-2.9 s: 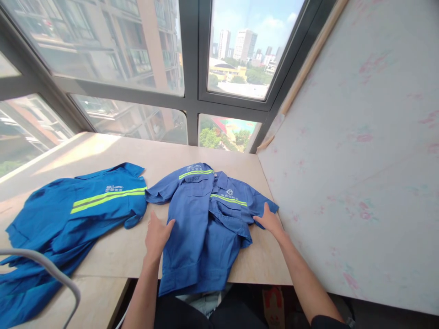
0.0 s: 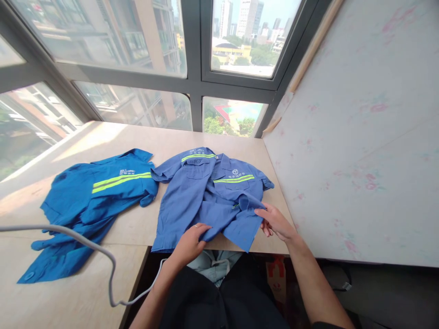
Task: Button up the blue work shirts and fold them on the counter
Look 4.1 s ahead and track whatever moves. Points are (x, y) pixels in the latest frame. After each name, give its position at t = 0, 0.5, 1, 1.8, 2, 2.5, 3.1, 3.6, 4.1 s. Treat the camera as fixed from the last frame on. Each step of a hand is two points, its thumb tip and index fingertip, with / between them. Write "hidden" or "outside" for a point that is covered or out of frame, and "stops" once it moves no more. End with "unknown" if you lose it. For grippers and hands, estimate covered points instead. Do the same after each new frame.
periwinkle-blue short-sleeved work shirt: (209, 196) (209, 196) (210, 197) (209, 198) (209, 199) (211, 200) (210, 201) (210, 198) (211, 185)
left hand: (204, 240)/(213, 228) (205, 257)/(216, 239) (198, 246)/(202, 240) (180, 233)/(179, 224) (171, 220)/(172, 225) (171, 224)/(170, 223) (169, 207)/(162, 203) (179, 164)/(172, 158) (158, 147)/(159, 146)
right hand: (254, 211)/(255, 213) (251, 250)/(250, 241) (283, 224)/(291, 233) (272, 190)/(274, 185) (226, 248)/(218, 216) (213, 182)/(214, 178) unknown

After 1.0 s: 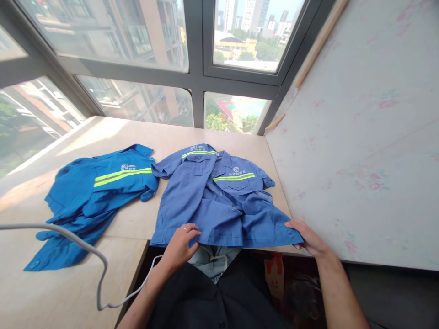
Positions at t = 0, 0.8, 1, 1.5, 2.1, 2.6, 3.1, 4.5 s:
periwinkle-blue short-sleeved work shirt: (209, 194) (208, 194) (208, 195) (210, 197) (210, 198) (210, 196) (211, 183) (209, 185)
left hand: (196, 242)/(201, 235) (179, 228)/(179, 220) (170, 215)/(171, 220) (170, 219)/(170, 218) (169, 203)/(162, 198) (180, 160)/(173, 154) (158, 142)/(160, 142) (172, 149)/(168, 151)
right hand: (282, 222)/(290, 232) (272, 187)/(274, 183) (223, 244)/(216, 212) (213, 179)/(213, 175) unknown

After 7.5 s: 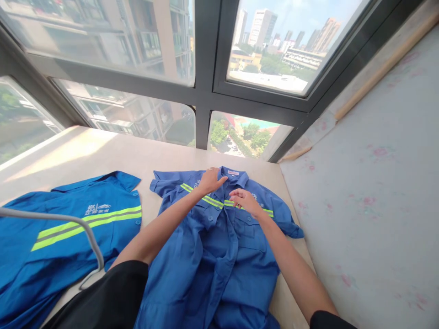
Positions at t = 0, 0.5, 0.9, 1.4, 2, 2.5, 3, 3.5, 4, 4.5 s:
periwinkle-blue short-sleeved work shirt: (217, 239) (217, 231) (214, 225) (215, 227) (216, 236) (214, 235) (213, 240) (213, 240) (211, 240) (220, 249)
left hand: (226, 178)/(220, 171) (212, 160)/(212, 160) (212, 166)/(208, 158) (217, 198)/(213, 190) (223, 237)/(221, 230) outside outside (200, 308)/(202, 265) (170, 270)/(170, 267) (150, 300)/(153, 273)
right hand: (231, 198)/(230, 195) (243, 172)/(246, 169) (237, 174)/(239, 167) (221, 199)/(221, 188) (238, 256)/(233, 242) (240, 262)/(233, 253) (240, 264)/(234, 256) (257, 315)/(256, 280) (270, 316)/(261, 303) outside/(280, 308)

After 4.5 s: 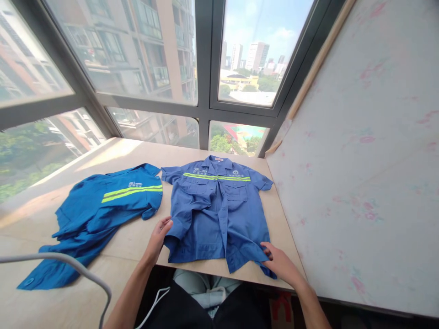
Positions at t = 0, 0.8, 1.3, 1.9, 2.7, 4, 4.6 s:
left hand: (172, 223)/(172, 218) (141, 240)/(145, 224) (161, 239)/(171, 227) (176, 258)/(171, 260) (204, 255)/(200, 256) (204, 209)/(203, 214) (195, 220)/(192, 210)
right hand: (261, 256)/(258, 245) (233, 242)/(227, 230) (224, 233)/(223, 230) (222, 236)/(223, 237) (220, 222)/(222, 232) (232, 240)/(228, 241) (213, 244)/(209, 240)

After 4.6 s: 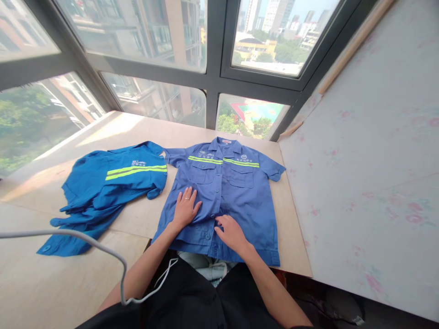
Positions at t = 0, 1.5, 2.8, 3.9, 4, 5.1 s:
left hand: (200, 202)/(197, 191) (203, 243)/(203, 243) (204, 234)/(203, 239) (218, 248)/(216, 246) stops
right hand: (218, 226)/(214, 222) (231, 243)/(232, 248) (255, 232)/(252, 238) (225, 241)/(223, 236) stops

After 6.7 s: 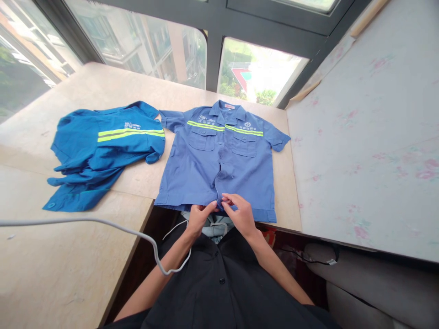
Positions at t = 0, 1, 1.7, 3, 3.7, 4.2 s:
left hand: (217, 202)/(217, 202) (223, 190)/(221, 184) (223, 181)/(221, 180) (218, 183)/(217, 185) (216, 187)/(216, 192) (218, 196)/(215, 203)
right hand: (225, 202)/(220, 195) (226, 189)/(223, 180) (224, 182)/(225, 176) (224, 182)/(223, 177) (223, 184)/(224, 178) (219, 193)/(221, 189)

